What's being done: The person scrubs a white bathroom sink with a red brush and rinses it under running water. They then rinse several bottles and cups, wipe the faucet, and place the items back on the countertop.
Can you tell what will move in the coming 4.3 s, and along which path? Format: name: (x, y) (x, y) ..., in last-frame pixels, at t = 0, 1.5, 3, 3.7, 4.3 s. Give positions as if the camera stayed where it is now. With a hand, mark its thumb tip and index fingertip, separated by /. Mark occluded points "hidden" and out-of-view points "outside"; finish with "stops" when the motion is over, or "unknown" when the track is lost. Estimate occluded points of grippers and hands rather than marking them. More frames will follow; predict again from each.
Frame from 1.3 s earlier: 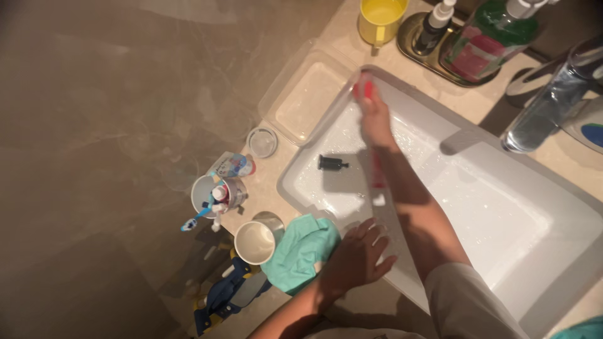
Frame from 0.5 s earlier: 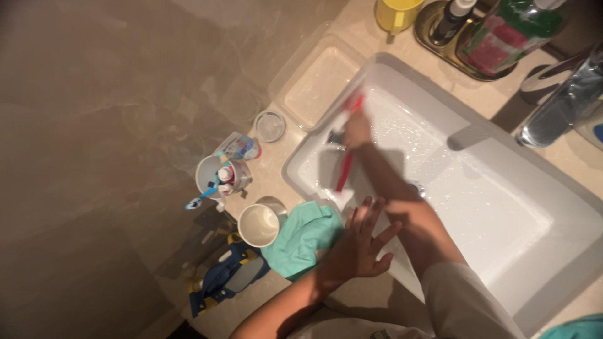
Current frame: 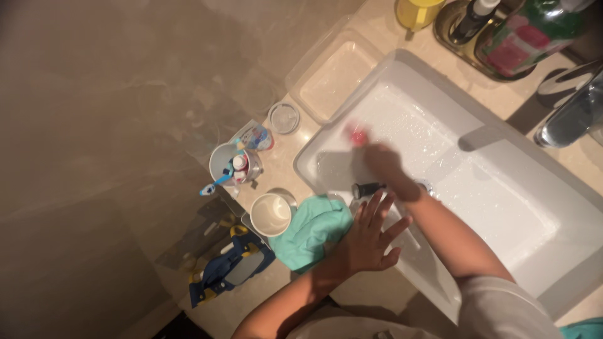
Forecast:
red scrub brush: (375, 160) (374, 171) (494, 182) (457, 205) (448, 239)
left hand: (399, 246)/(409, 215) (398, 241)/(405, 214) (403, 239)/(404, 218) (399, 235)/(399, 222) (399, 235)/(402, 228)
right hand: (363, 140)/(362, 128) (338, 174)/(337, 162) (484, 154)/(488, 156) (432, 206)/(440, 204) (413, 218)/(412, 212)

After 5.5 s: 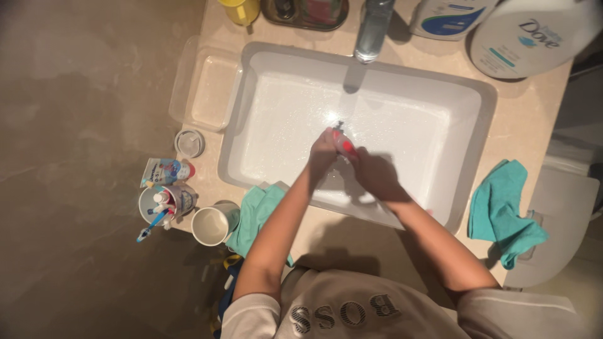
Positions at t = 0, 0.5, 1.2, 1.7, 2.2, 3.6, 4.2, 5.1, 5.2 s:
red scrub brush: (367, 168) (367, 154) (364, 160) (352, 159) (352, 155) (359, 171) (369, 175) stops
dark drain stopper: (336, 134) (343, 148) (335, 140) (320, 134) (327, 145) (304, 127) (345, 132) (353, 120) (353, 123)
left hand: (331, 131)/(340, 133) (331, 133)/(344, 134) (329, 128)/(343, 138) (313, 127)/(323, 123) (318, 127)/(329, 130) (295, 121)/(301, 120) (347, 126)/(345, 120) (344, 99)/(352, 100) (344, 98)/(351, 97)
right hand: (357, 156)/(363, 158) (358, 140)/(359, 147) (347, 134)/(346, 148) (338, 147)/(339, 155) (339, 137)/(342, 147) (337, 160)/(347, 168) outside/(411, 23) (349, 78)/(347, 84) (342, 90)/(341, 105)

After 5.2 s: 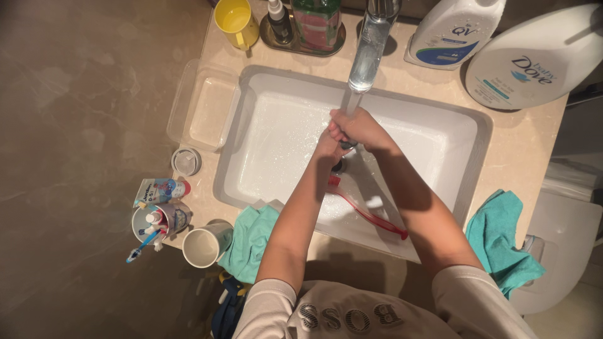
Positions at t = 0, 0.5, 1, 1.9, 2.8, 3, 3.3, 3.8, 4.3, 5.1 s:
dark drain stopper: (348, 142) (339, 146) (340, 143) (348, 137) (331, 139) (330, 138) (326, 140) (316, 133) (310, 131) (299, 127)
left hand: (338, 118)/(345, 117) (339, 121)/(345, 121) (334, 124)/(343, 127) (340, 121)/(347, 120) (327, 124)/(336, 121) (323, 127)/(325, 122) (318, 125)/(327, 120) (309, 126)/(314, 120) (295, 132)/(300, 126) (268, 151)/(274, 147)
right hand: (335, 113)/(334, 127) (342, 105)/(338, 106) (358, 97)/(350, 92) (382, 110)/(376, 107) (345, 84)/(334, 80) (343, 92)/(333, 87) (331, 90)/(323, 88) (343, 98)/(338, 97) (329, 95)/(323, 90) (347, 111)/(342, 106)

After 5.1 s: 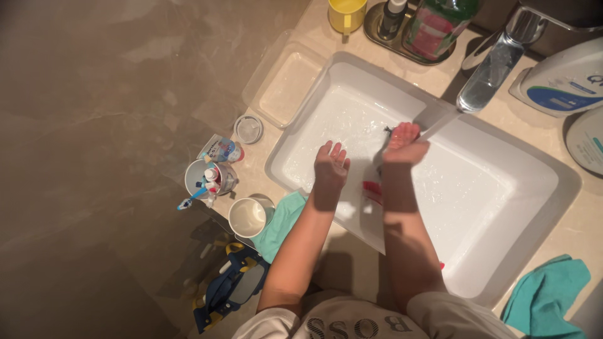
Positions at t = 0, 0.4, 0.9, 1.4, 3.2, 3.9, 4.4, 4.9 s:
left hand: (327, 146)/(331, 143) (325, 151)/(328, 148) (331, 153)/(334, 150) (333, 151)/(335, 148) (325, 152)/(328, 149) (331, 152)/(331, 146) (335, 174)/(334, 165) (322, 211)/(324, 201)
right hand: (418, 132)/(414, 126) (363, 83)/(357, 77) (390, 90)/(384, 86) (410, 109)/(406, 102) (407, 140)/(402, 133) (413, 137)/(408, 135) (355, 133)/(345, 133) (300, 151)/(295, 145)

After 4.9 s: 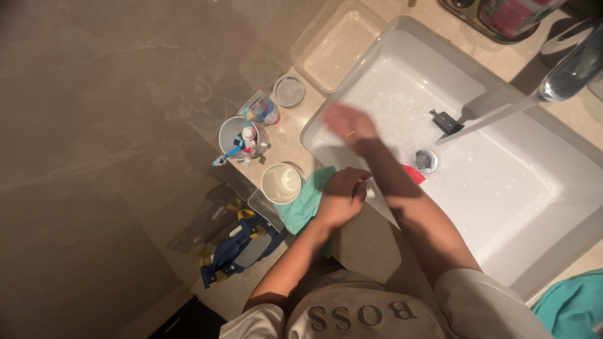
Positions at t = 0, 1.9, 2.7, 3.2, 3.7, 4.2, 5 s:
left hand: (363, 186)/(368, 176) (348, 203)/(351, 186) (343, 202)/(348, 184) (361, 190)/(364, 177) (473, 123)/(478, 122) (480, 117)/(487, 121) (482, 120)/(493, 126)
right hand: (342, 121)/(337, 114) (400, 143)/(392, 139) (433, 140)/(424, 135) (433, 131)/(434, 129) (539, 162)/(534, 153) (503, 133)/(497, 126) (525, 148)/(522, 136)

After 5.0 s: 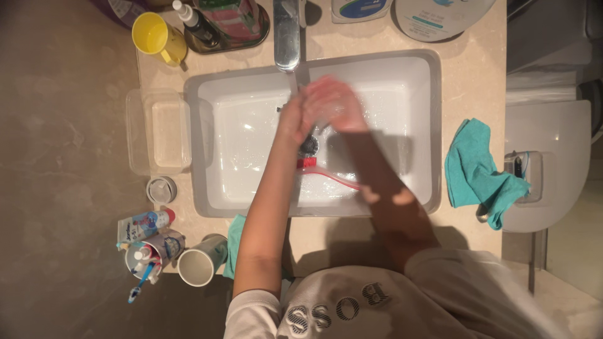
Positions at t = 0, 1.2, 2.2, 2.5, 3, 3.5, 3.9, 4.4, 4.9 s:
red scrub brush: (335, 178) (335, 178) (335, 178) (335, 178) (335, 178) (335, 178) (335, 178) (335, 178) (337, 154)
left hand: (296, 93)/(310, 88) (271, 106)/(284, 92) (273, 90)/(288, 78) (399, 129)/(412, 136) (264, 96)/(279, 83) (424, 166)/(417, 170) (318, 116)/(330, 118) (281, 105)/(290, 107) (273, 142)/(272, 141)
right hand: (342, 84)/(333, 77) (323, 104)/(311, 100) (319, 82)/(307, 79) (407, 149)/(397, 141) (309, 89)/(298, 86) (434, 173)/(424, 158) (352, 125)/(336, 118) (309, 121)/(301, 115) (331, 158)/(336, 157)

